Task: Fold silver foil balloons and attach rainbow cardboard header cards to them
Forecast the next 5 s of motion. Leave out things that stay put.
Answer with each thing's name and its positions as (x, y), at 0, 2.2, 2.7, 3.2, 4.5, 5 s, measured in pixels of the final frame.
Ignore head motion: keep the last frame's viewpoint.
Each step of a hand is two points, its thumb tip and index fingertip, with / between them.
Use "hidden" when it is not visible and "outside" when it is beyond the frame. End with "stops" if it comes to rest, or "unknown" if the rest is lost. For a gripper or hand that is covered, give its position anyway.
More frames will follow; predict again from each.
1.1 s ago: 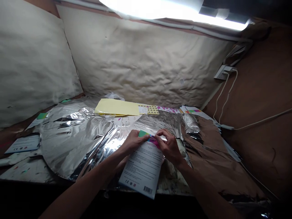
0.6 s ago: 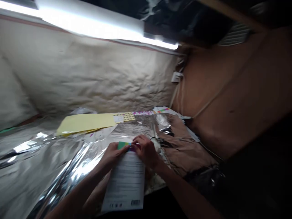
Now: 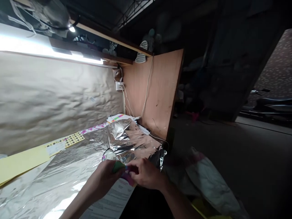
filled balloon packet with rainbow header: (112, 193) hidden hidden hidden outside hidden
silver foil balloon: (59, 179) (59, 179) outside outside outside outside

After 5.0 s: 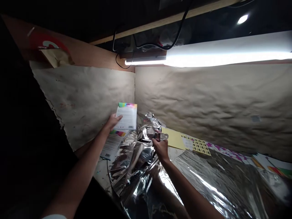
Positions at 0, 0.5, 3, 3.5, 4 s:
filled balloon packet with rainbow header: (126, 117) hidden (123, 128) hidden hidden
silver foil balloon: (142, 168) (142, 169) (167, 170) (162, 171) (162, 181)
left hand: (126, 116)/(125, 115) (113, 121)/(117, 125) (155, 129)/(150, 127) (137, 120)/(135, 119) (146, 157)/(149, 143)

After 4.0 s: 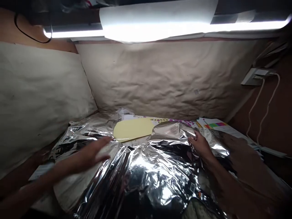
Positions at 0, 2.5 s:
silver foil balloon: (135, 167) (186, 176)
left hand: (107, 157)/(111, 139) (185, 166)/(176, 148)
right hand: (189, 137)/(191, 130) (233, 157)/(230, 146)

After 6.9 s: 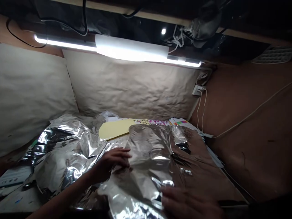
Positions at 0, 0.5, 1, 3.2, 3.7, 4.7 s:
silver foil balloon: (141, 170) (133, 173) hidden (139, 152) (143, 162) (142, 150)
left hand: (126, 166)/(130, 168) (113, 200)/(120, 198) unknown
right hand: (177, 217)/(161, 195) (168, 203)/(159, 193) unknown

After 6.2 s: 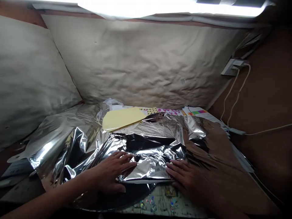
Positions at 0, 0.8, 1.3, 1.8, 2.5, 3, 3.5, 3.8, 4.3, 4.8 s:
silver foil balloon: (148, 159) (149, 141) (149, 140) (146, 140) (140, 176) (139, 183) (144, 164) (147, 170) (150, 175) (150, 174)
left hand: (123, 193)/(137, 164) (131, 139)/(127, 133) (146, 146)/(141, 134) (146, 147)/(143, 134) (145, 164)/(150, 151) (130, 182)/(139, 177) (136, 172)/(134, 173) (138, 186)/(149, 170) (138, 211)/(149, 164) (136, 201)/(147, 159)
right hand: (175, 183)/(166, 173) (168, 141)/(165, 133) (166, 138)/(166, 132) (154, 146)/(153, 134) outside/(140, 186) (151, 195)/(145, 195) (153, 165)/(157, 152) (159, 190)/(160, 162) (161, 189)/(155, 180) (161, 178)/(155, 178)

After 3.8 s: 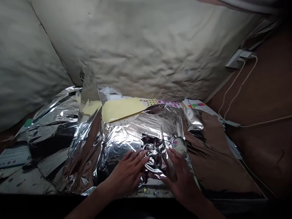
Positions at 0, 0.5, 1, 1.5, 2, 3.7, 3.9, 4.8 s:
silver foil balloon: (153, 159) (158, 164) (157, 163) (155, 146) (155, 147) (149, 138) stops
flat printed card with rainbow header: (198, 105) (198, 105) (198, 105) (198, 105) (198, 105) (199, 104) (199, 105) (121, 108)
left hand: (141, 173)/(152, 158) (143, 195)/(152, 153) (141, 186)/(150, 149) (146, 148)/(145, 143) (154, 154)/(154, 138) (142, 135)/(147, 125) (142, 134)/(145, 125) (121, 113)/(116, 107)
right hand: (162, 176)/(163, 151) (165, 175)/(158, 167) (164, 165)/(158, 165) (159, 147)/(160, 145) (160, 145)/(162, 137) (185, 102)/(189, 101) (191, 94)/(190, 92) (144, 108)/(143, 107)

